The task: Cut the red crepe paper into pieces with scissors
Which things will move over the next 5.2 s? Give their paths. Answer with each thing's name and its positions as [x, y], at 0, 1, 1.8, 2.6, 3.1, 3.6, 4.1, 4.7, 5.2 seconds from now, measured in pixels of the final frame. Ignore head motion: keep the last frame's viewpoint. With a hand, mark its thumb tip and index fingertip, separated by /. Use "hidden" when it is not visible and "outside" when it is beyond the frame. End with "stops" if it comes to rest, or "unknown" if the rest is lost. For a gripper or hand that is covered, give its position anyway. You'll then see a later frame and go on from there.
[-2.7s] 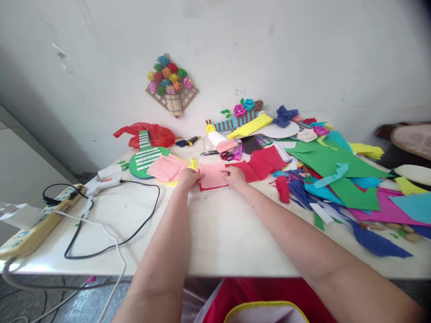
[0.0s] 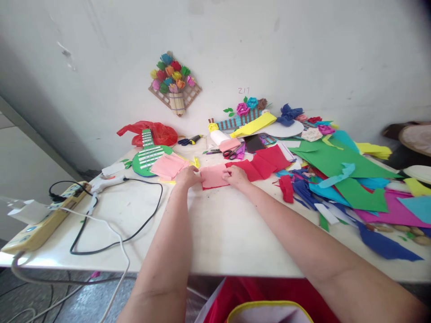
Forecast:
pink crepe paper square: [214, 177] [215, 176] [214, 176] [211, 176] [208, 174] [205, 169] stops
left hand: [204, 180]/[197, 172] [204, 179]/[204, 173] [203, 178]/[203, 173] [204, 178]/[202, 173] [230, 172]/[228, 167] [226, 175]/[227, 169] [228, 176]/[225, 168] [230, 176]/[225, 168] [229, 172]/[224, 165]
right hand: [223, 176]/[223, 172] [224, 176]/[223, 173] [225, 174]/[224, 168] [213, 182]/[213, 175] unknown

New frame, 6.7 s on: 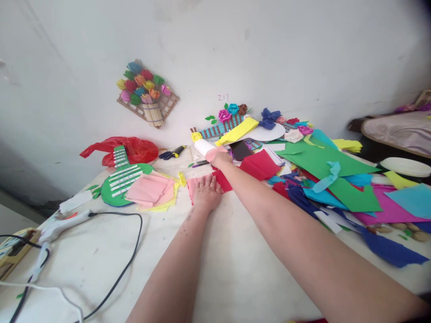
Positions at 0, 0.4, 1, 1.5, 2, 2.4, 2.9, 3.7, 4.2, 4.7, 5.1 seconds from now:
black-handled scissors: hidden hidden [226, 151] [229, 155] [232, 162] [232, 168] [234, 169] [235, 178] [240, 176] [239, 173] [247, 175]
right hand: [211, 165]/[214, 159] [215, 159]/[222, 155] [225, 153]/[223, 146] [228, 158]/[228, 150] [235, 154]/[228, 154] [233, 163]/[227, 162] [232, 167]/[229, 161] [226, 180]/[233, 183] [229, 177]/[238, 179] [231, 172]/[236, 174] [235, 175]/[244, 178]

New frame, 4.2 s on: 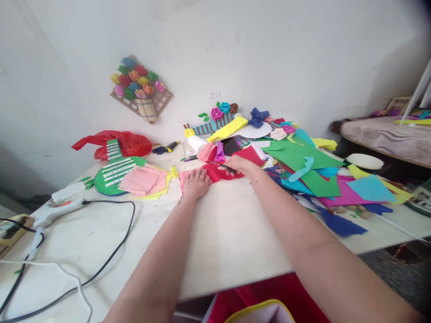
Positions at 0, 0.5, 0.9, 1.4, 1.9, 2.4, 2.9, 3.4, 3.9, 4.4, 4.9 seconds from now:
black-handled scissors: [226, 168] [227, 166] [232, 167] [223, 169] [221, 166] [223, 168] [223, 177] [238, 183] [229, 185] [220, 184] [219, 183]
right hand: [217, 169]/[224, 171] [219, 165]/[224, 167] [223, 167]/[231, 170] [218, 175]/[223, 174] [220, 170]/[223, 167] [220, 173]/[224, 173] [213, 176]/[222, 182] [226, 181]/[235, 190] [217, 178]/[226, 190] [213, 174]/[217, 188] [212, 173]/[216, 187]

